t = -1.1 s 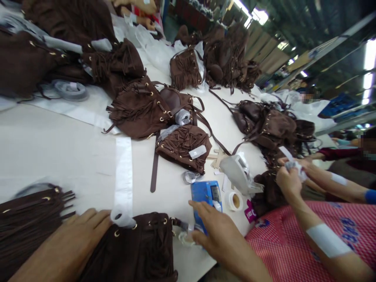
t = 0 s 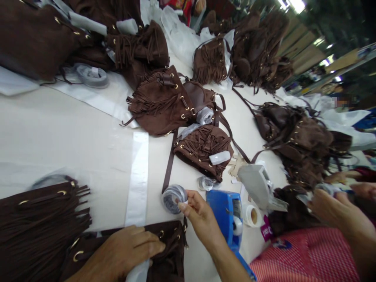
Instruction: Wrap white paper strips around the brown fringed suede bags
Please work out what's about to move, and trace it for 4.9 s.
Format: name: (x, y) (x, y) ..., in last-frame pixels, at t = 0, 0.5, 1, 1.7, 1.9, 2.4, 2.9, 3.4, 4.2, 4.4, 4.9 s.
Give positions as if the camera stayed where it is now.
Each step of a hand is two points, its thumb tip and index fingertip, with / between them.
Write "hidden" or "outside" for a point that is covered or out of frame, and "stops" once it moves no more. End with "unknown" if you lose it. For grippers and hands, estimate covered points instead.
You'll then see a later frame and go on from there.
brown fringed suede bag: (147, 257) (154, 257) (153, 259) (142, 277) outside outside outside outside outside outside outside
coiled strap in white wrapping: (174, 199) (158, 220) hidden hidden hidden hidden hidden hidden hidden hidden hidden
left hand: (150, 249)/(163, 247) (149, 258)/(161, 249) (147, 245)/(155, 240) (131, 243)/(150, 230) (106, 270)/(143, 253) outside/(143, 266) outside/(143, 271) outside/(145, 281) outside outside outside
right hand: (181, 206)/(180, 197) (172, 215)/(168, 203) (160, 236)/(152, 240) (163, 233)/(160, 226) (163, 233)/(159, 224) (162, 235)/(157, 226) outside outside outside outside outside

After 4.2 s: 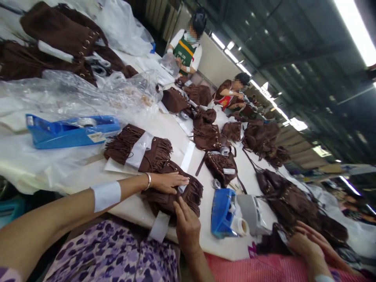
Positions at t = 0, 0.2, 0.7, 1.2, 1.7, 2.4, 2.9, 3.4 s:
right hand: (182, 213)/(175, 203) (177, 217)/(171, 206) (173, 224)/(168, 208) (194, 233)/(200, 220) (196, 225)/(194, 214) (193, 213)/(192, 208) (192, 214)/(190, 210) (181, 212)/(174, 197)

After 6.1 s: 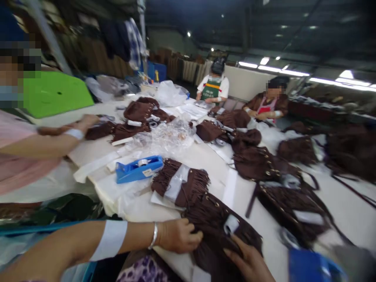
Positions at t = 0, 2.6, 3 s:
brown fringed suede bag: (220, 239) (219, 219) (227, 241)
left hand: (197, 247)/(198, 243) (203, 242)/(203, 237) (206, 254)/(202, 238)

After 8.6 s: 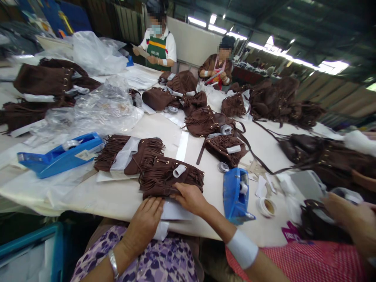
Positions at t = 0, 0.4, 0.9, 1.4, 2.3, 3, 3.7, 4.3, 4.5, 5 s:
brown fringed suede bag: (170, 179) (170, 179) (172, 183) (171, 184) (170, 187) (173, 186) (175, 189) (176, 178) (178, 180) (177, 177)
wide white paper sheet: (172, 210) (175, 210) (170, 214) (161, 216) (155, 200) stops
left hand: (160, 213)/(165, 203) (166, 218)/(168, 203) (167, 216)/(165, 210) (161, 214)/(157, 193) (144, 212)/(143, 193) (139, 210)/(140, 207) (155, 213)/(169, 206) (161, 205)/(172, 193) (158, 188)/(159, 183) (160, 194)/(169, 188)
right hand: (175, 197)/(174, 191) (176, 192)/(172, 191) (176, 211)/(168, 200) (176, 222)/(167, 209) (177, 219)/(166, 211) unknown

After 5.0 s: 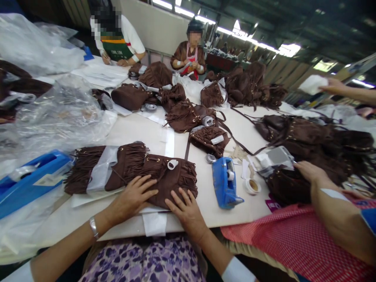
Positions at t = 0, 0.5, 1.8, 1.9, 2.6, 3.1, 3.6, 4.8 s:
brown fringed bag with white paper band: (105, 168) (105, 168) (105, 168) (105, 168) (105, 168) (105, 168) (105, 168) (109, 148)
long white paper strip: (170, 143) (159, 224) (160, 230) (160, 227) (169, 222) (168, 228) (169, 227) (169, 142)
left hand: (151, 202)/(159, 194) (143, 229)/(159, 221) (155, 228)/(165, 218) (159, 228)/(164, 214) (166, 225)/(171, 210) (163, 229)/(169, 219) (165, 230)/(171, 221) (136, 147)/(139, 137)
right hand: (176, 211)/(167, 202) (174, 208)/(166, 199) (175, 203)/(166, 194) (175, 204)/(167, 194) (175, 203)/(167, 193) (173, 207)/(167, 198) (174, 206)/(168, 200) (171, 199)/(167, 198)

